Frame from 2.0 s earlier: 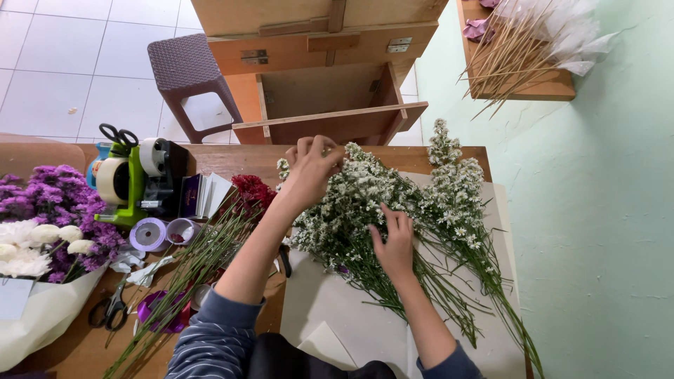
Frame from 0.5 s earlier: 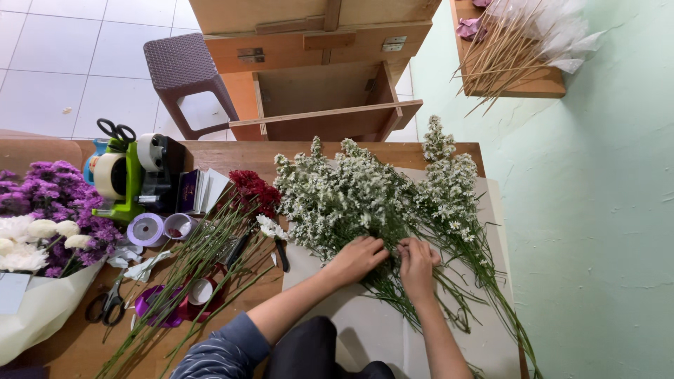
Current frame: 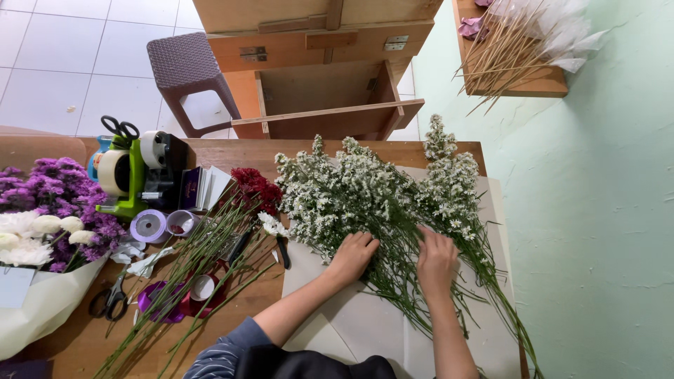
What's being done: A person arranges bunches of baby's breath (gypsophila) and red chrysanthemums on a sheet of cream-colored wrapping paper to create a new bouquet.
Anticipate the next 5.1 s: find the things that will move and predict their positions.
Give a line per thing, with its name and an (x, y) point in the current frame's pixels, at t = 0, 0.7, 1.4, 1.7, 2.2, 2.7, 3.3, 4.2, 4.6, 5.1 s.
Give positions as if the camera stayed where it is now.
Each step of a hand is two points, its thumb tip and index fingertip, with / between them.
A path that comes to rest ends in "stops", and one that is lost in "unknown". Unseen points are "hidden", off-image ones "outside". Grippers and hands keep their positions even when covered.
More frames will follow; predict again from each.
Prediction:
left hand: (373, 250)/(373, 248) (380, 252)/(374, 244) (349, 229)/(338, 213) (350, 204)/(344, 187) (350, 214)/(347, 205) (351, 253)/(350, 239) (350, 239)/(354, 230) (340, 242)/(345, 236) (336, 220)/(330, 216) (326, 183)/(324, 173)
right hand: (423, 242)/(419, 232) (408, 262)/(408, 258) (406, 227)/(403, 211) (392, 227)/(390, 210) (386, 229)/(383, 219) (377, 221)/(379, 211) (367, 240)/(367, 236) (379, 253)/(369, 243) (381, 202)/(390, 184) (375, 198)/(374, 190)

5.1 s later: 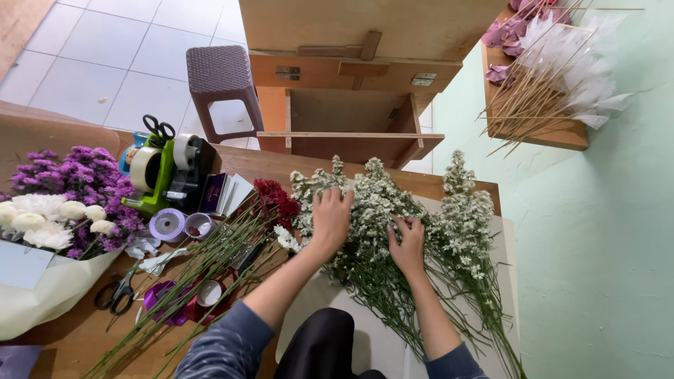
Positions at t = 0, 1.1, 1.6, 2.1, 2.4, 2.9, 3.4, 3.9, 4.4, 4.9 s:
large bunch of baby's breath: (369, 240) (374, 245) (377, 247) (375, 246) (371, 244) (364, 246) (358, 249) (367, 244) stops
small bunch of baby's breath: (469, 243) (459, 247) (509, 249) (477, 240) (471, 235) (467, 227) (466, 236) stops
left hand: (345, 205)/(345, 195) (431, 266)/(443, 254) (434, 274)/(450, 250) (420, 264)/(433, 254) (409, 273)/(416, 256) (406, 284)/(417, 270) (402, 288)/(406, 276) (408, 282)/(420, 267) (411, 266)/(410, 260) (405, 286)/(398, 261)
right hand: (392, 227)/(391, 218) (470, 290)/(478, 286) (523, 310)/(536, 295) (476, 263)/(497, 253) (444, 257)/(448, 252) (468, 253)/(471, 243) (436, 251)/(440, 238) (416, 241)/(422, 227) (419, 279)/(423, 260) (440, 260)/(440, 248)

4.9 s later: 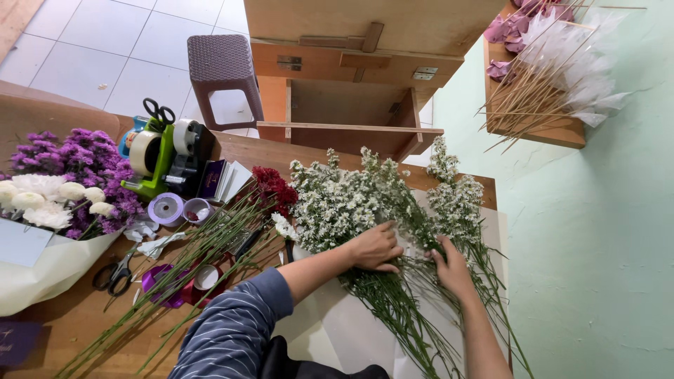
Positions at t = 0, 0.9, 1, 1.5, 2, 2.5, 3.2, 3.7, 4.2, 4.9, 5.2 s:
bunch of red chrysanthemums: (230, 224) (230, 224) (230, 224) (230, 224) (230, 224) (230, 224) (234, 227) (253, 224) (262, 240) (268, 246) (262, 246)
left hand: (400, 274)/(394, 250) (397, 264)/(405, 241) (398, 260)/(403, 240) (374, 264)/(374, 252) (367, 275)/(365, 260) (299, 280)/(303, 271) (208, 266)/(195, 252) (199, 276)/(199, 258) (193, 259)/(200, 237) (203, 269)/(193, 260) (192, 272)/(193, 268)
right hand: (435, 249)/(435, 238) (406, 252)/(402, 243) (403, 252)/(401, 237) (400, 243)/(405, 234) (404, 240)/(399, 228) (467, 247)/(475, 236) (223, 294)/(221, 284) (197, 268)/(214, 251) (212, 265)/(218, 257) (215, 271)/(220, 269) (214, 265)/(224, 260)

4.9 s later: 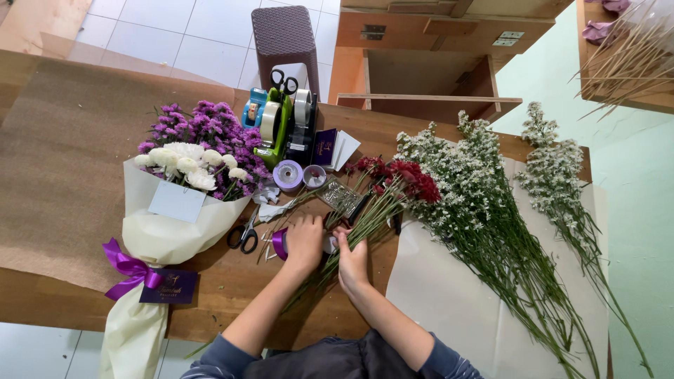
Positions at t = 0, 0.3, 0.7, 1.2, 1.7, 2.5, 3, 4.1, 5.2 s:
large bunch of baby's breath: (476, 207) (476, 207) (476, 207) (476, 207) (476, 207) (476, 207) (462, 191) (451, 199) (469, 186)
bunch of red chrysanthemums: (377, 213) (381, 211) (420, 186) (497, 129) (512, 207) (492, 221) (491, 217) (487, 219) (496, 216)
left hand: (324, 232)/(315, 224) (335, 232)/(336, 229) (363, 248)/(365, 236) (406, 236)/(407, 228) (439, 251)/(438, 246) (451, 243)/(451, 235) (427, 148)/(435, 145) (408, 158)/(406, 151) (495, 235)/(490, 238)
right hand: (343, 233)/(346, 232) (346, 227)/(351, 223) (392, 201)/(388, 202) (490, 163)/(490, 152) (509, 226)/(511, 241) (516, 249)/(518, 233) (508, 188)/(509, 171) (495, 217)/(495, 200) (512, 201)/(506, 193)

